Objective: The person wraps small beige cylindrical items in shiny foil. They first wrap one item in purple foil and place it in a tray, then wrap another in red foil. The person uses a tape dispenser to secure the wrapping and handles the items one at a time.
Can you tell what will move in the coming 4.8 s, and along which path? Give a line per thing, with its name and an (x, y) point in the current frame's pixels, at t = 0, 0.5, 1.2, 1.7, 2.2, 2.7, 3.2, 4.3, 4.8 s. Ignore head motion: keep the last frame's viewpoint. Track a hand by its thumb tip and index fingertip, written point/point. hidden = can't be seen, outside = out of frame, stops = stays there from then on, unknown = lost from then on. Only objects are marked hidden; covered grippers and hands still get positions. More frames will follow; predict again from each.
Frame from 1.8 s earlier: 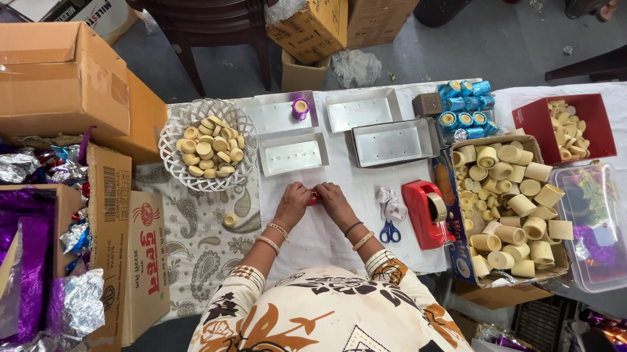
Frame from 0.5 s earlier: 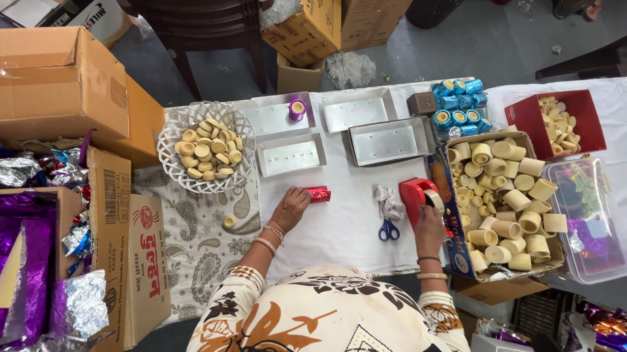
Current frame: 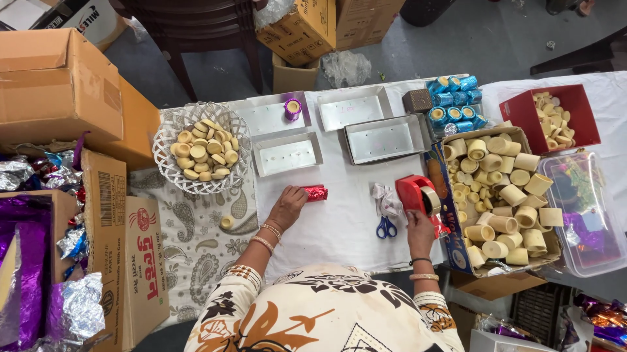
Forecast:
strip of clear tape: hidden hidden hidden (436, 220) (439, 221) (441, 226) (439, 236) (437, 239) hidden
right hand: (410, 213)/(410, 212) (449, 226)/(455, 227) (447, 234)/(452, 235) (438, 225)/(441, 223) (443, 226)/(446, 228) (448, 231)/(452, 230) (446, 235)/(446, 237) (444, 239)/(443, 239) (418, 250)/(418, 248)

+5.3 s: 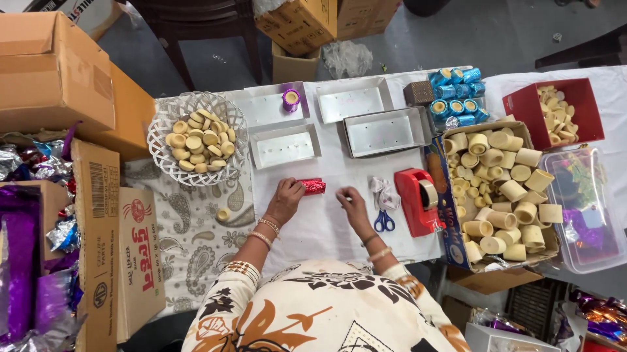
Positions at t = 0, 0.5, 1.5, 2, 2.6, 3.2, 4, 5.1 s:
left hand: (297, 194)/(302, 188) (297, 194)/(302, 186) (299, 195)/(305, 189) (298, 195)/(303, 189) (305, 196)/(306, 173) (309, 192)/(301, 172) (305, 189)/(302, 173) (300, 188)/(293, 170)
right hand: (338, 195)/(339, 194) (307, 182)/(308, 181) (313, 179)/(316, 175) (311, 190)/(311, 182) (326, 195)/(331, 192) (309, 191)/(320, 173) (309, 190)/(314, 179) (307, 187)/(310, 175)

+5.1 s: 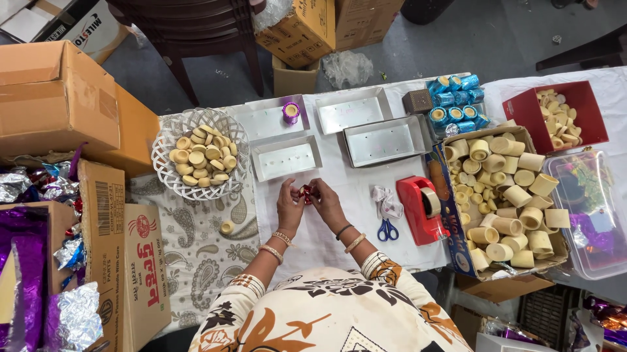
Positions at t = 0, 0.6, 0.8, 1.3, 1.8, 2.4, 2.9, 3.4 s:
left hand: (303, 197)/(295, 179) (308, 196)/(300, 175) (308, 193)/(299, 178) (312, 206)/(303, 191) (309, 212)/(306, 181) (309, 200)/(306, 181) (312, 197)/(309, 188) (312, 208)/(317, 202)

